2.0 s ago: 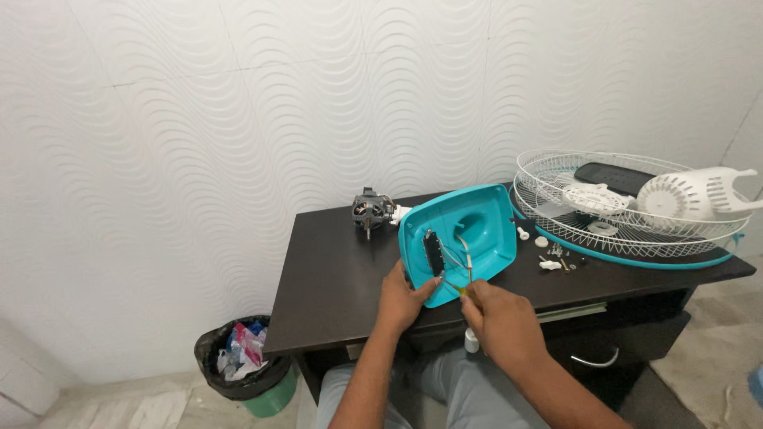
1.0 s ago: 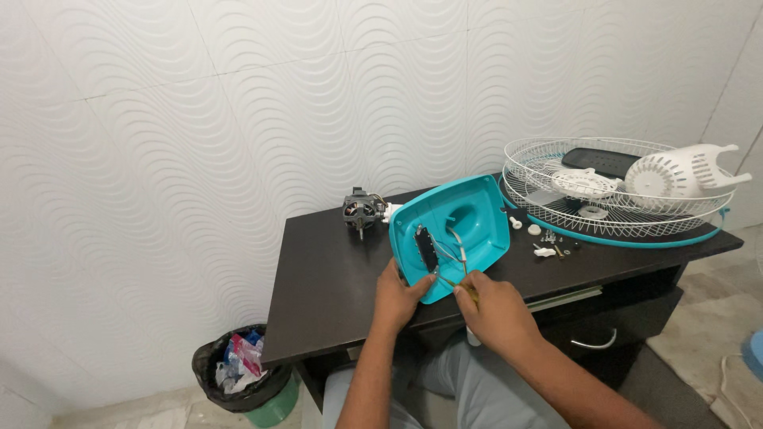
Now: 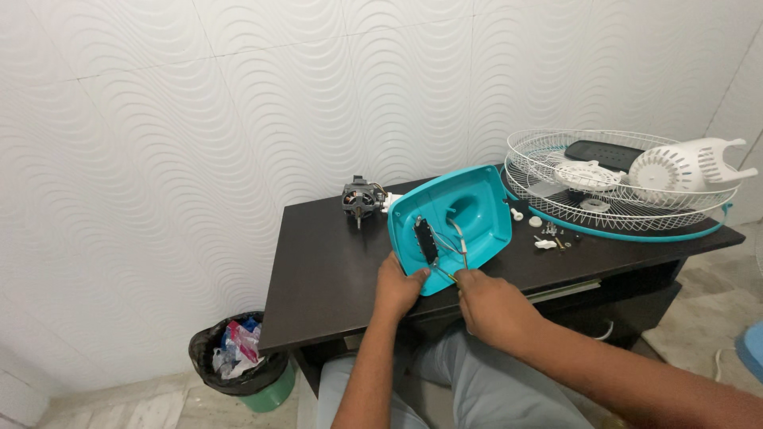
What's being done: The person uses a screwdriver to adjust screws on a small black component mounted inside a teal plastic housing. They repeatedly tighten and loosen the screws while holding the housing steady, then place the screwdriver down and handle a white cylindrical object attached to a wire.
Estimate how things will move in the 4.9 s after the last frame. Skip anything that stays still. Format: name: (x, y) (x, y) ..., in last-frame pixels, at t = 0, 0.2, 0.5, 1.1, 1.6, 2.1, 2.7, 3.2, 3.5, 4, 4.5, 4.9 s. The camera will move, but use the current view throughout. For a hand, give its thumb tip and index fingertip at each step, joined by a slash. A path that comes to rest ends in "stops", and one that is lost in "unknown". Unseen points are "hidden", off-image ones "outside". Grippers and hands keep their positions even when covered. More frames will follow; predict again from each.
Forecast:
yellow-handled screwdriver: (457, 282) (451, 278) (453, 276) (452, 272) (454, 274) (457, 273) (459, 277) (463, 274) stops
right hand: (466, 296)/(459, 272) (475, 309)/(454, 267) (456, 277)/(455, 280) (455, 281)/(469, 277) (453, 282)/(454, 267) (455, 281)/(459, 270) (454, 285)/(459, 269) (456, 280)/(463, 263) (458, 276)/(469, 273) (471, 275)/(476, 267) (468, 278)/(473, 270) (466, 283)/(471, 272)

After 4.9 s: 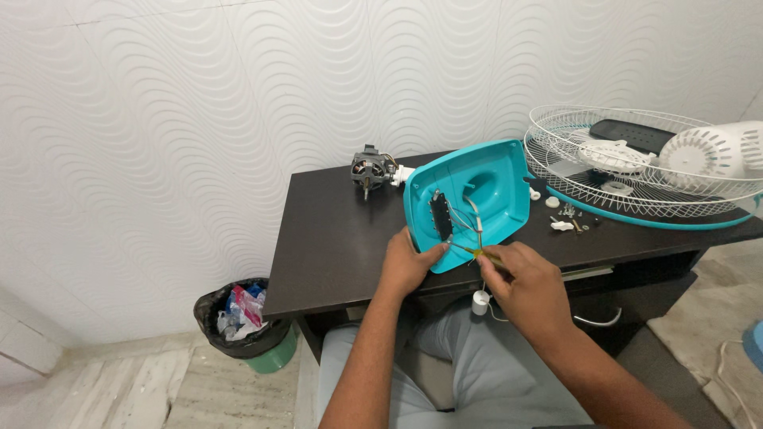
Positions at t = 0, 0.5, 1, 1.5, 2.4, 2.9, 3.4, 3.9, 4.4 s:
yellow-handled screwdriver: (483, 255) (482, 258) (478, 256) (480, 256) (474, 259) (481, 262) (487, 250) (460, 243) (455, 243)
right hand: (480, 263)/(486, 252) (479, 262)/(486, 251) (476, 266)/(476, 252) (475, 263)/(478, 254) (471, 268)/(470, 255) (470, 265)/(480, 251) (488, 260)/(490, 240) (449, 245)/(460, 243) (447, 248)/(457, 240)

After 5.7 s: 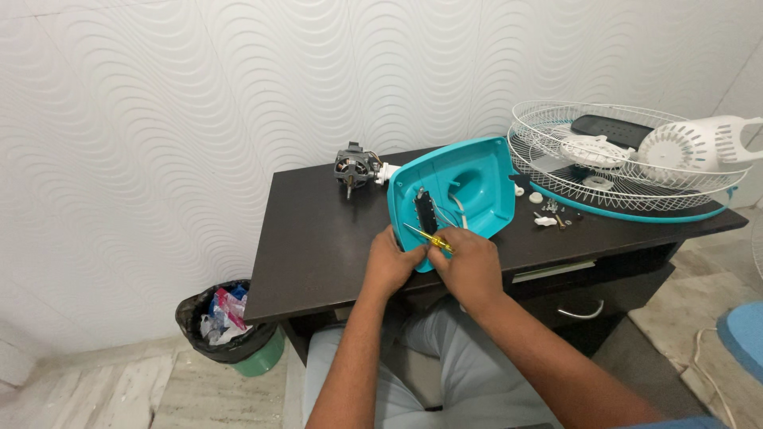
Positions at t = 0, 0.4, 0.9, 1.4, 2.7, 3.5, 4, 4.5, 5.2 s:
yellow-handled screwdriver: (438, 242) (435, 249) (435, 242) (436, 249) (452, 259) (430, 265) (396, 267) stops
small metal screw: hidden hidden hidden hidden hidden hidden (455, 277) (482, 266) hidden
left hand: (424, 246)/(416, 235) (423, 246)/(415, 236) (423, 245)/(415, 233) (421, 244)/(415, 232) (414, 231)/(409, 249) (415, 226)/(423, 244) (367, 214)/(389, 245) (373, 214)/(390, 250) (378, 212)/(393, 248)
right hand: (430, 248)/(437, 238) (432, 255)/(433, 242) (429, 248)/(440, 239) (433, 254)/(435, 239) (436, 261)/(438, 252) (428, 277)/(424, 269) (469, 274)/(451, 274) (496, 266)/(485, 259) (583, 200)/(586, 194)

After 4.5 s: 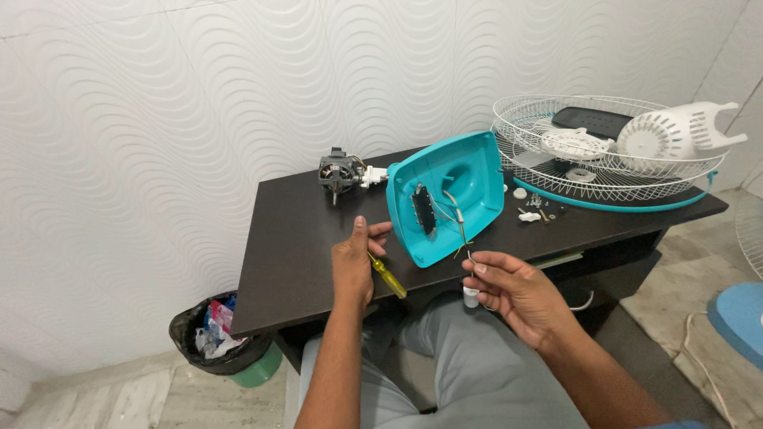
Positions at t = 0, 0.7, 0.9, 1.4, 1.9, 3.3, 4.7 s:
left hand: (359, 219)/(378, 254) (364, 216)/(381, 252) (366, 216)/(381, 251) (365, 217)/(382, 252) (367, 217)/(383, 253) (367, 217)/(384, 254) (350, 216)/(388, 229)
right hand: (484, 265)/(473, 258) (568, 194)/(570, 188) (554, 195)/(554, 184) (548, 199)/(545, 190) (551, 200)/(546, 191) (538, 205)/(545, 203) (465, 239)/(463, 234)

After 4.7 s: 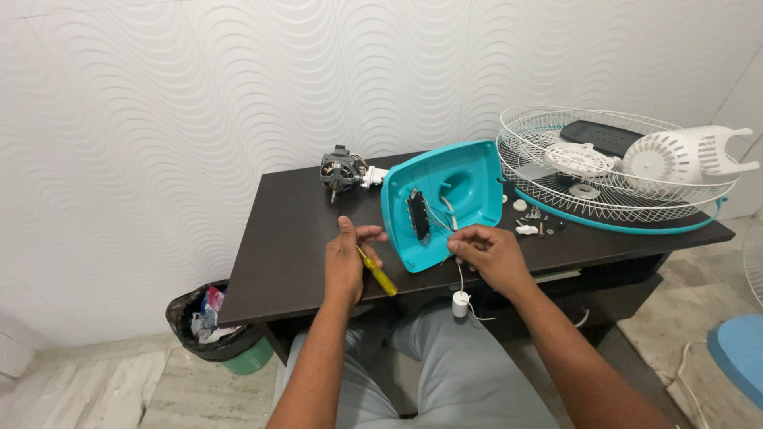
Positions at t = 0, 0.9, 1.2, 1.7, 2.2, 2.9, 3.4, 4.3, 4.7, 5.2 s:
teal plastic fan base housing: (442, 204) (433, 203) (429, 202) (423, 201) stops
yellow-handled screwdriver: (377, 273) (366, 295) stops
small metal screw: (453, 241) hidden hidden (431, 242) (405, 253) (404, 254) (403, 255) (404, 255) (422, 240) (406, 243)
left hand: (340, 218)/(378, 232) (389, 235)/(381, 227) (396, 245)/(393, 242) (379, 232)/(381, 233) (397, 244)/(388, 233) (395, 242)/(387, 238) stops
right hand: (454, 245)/(452, 241) (411, 261)/(409, 257) (411, 261)/(410, 257) (438, 242)/(434, 242) (410, 260)/(410, 255) (410, 263)/(408, 257) (410, 264)/(407, 258) (412, 263)/(407, 258) (428, 245)/(424, 239) (410, 250)/(409, 243)

